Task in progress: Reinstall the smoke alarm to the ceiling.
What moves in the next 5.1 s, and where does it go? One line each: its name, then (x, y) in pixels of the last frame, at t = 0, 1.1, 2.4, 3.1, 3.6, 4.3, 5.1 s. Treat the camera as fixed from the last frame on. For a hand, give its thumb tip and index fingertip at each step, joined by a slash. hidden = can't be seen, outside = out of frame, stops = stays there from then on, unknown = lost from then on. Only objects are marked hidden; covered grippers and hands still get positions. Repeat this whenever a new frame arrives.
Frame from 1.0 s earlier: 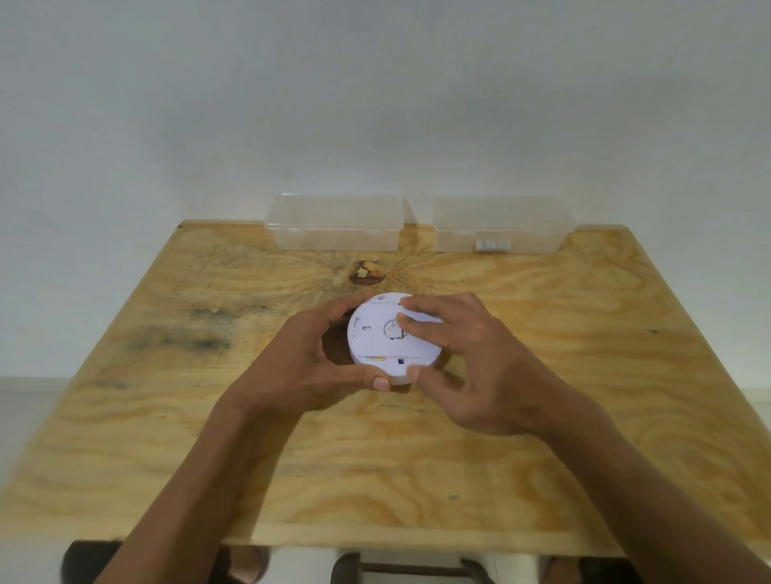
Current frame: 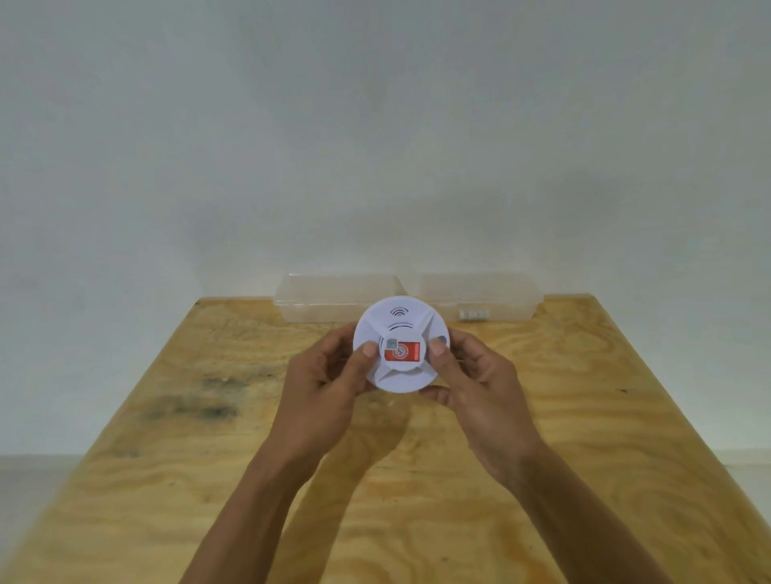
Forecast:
round white smoke alarm: (401, 344) (406, 322) (408, 318) (409, 315) (411, 313) (411, 311) (402, 257)
left hand: (369, 346)/(379, 324) (374, 331)/(377, 306) (380, 329)/(381, 298) (383, 325)/(382, 295) (384, 323)/(384, 292) (383, 323)/(383, 291) (376, 266)/(369, 237)
right hand: (432, 340)/(420, 331) (440, 321)/(428, 312) (439, 330)/(435, 309) (442, 327)/(437, 305) (443, 325)/(438, 304) (443, 323)/(440, 301) (433, 267)/(440, 227)

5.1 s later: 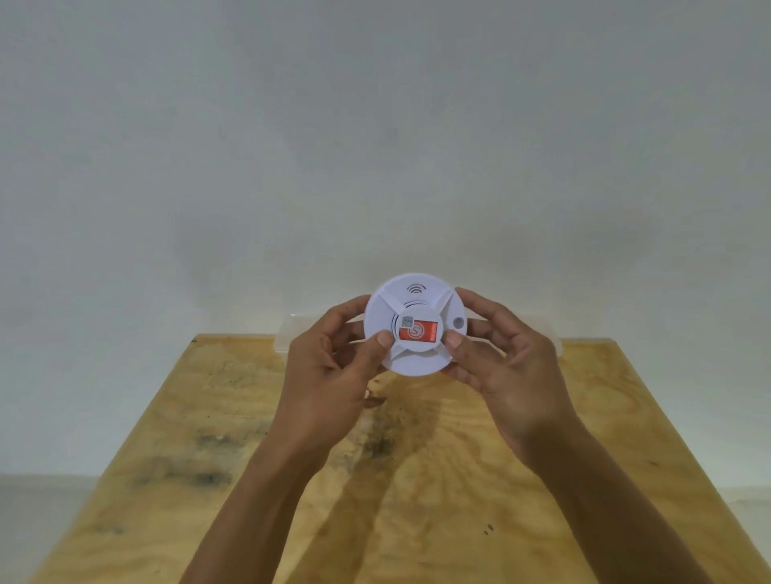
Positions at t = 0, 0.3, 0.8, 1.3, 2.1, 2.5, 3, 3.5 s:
round white smoke alarm: (416, 324) (425, 245) outside hidden hidden hidden hidden hidden
left hand: (386, 334)/(379, 300) (391, 256)/(385, 227) outside unknown
right hand: (449, 337)/(458, 291) (463, 255)/(468, 212) outside unknown

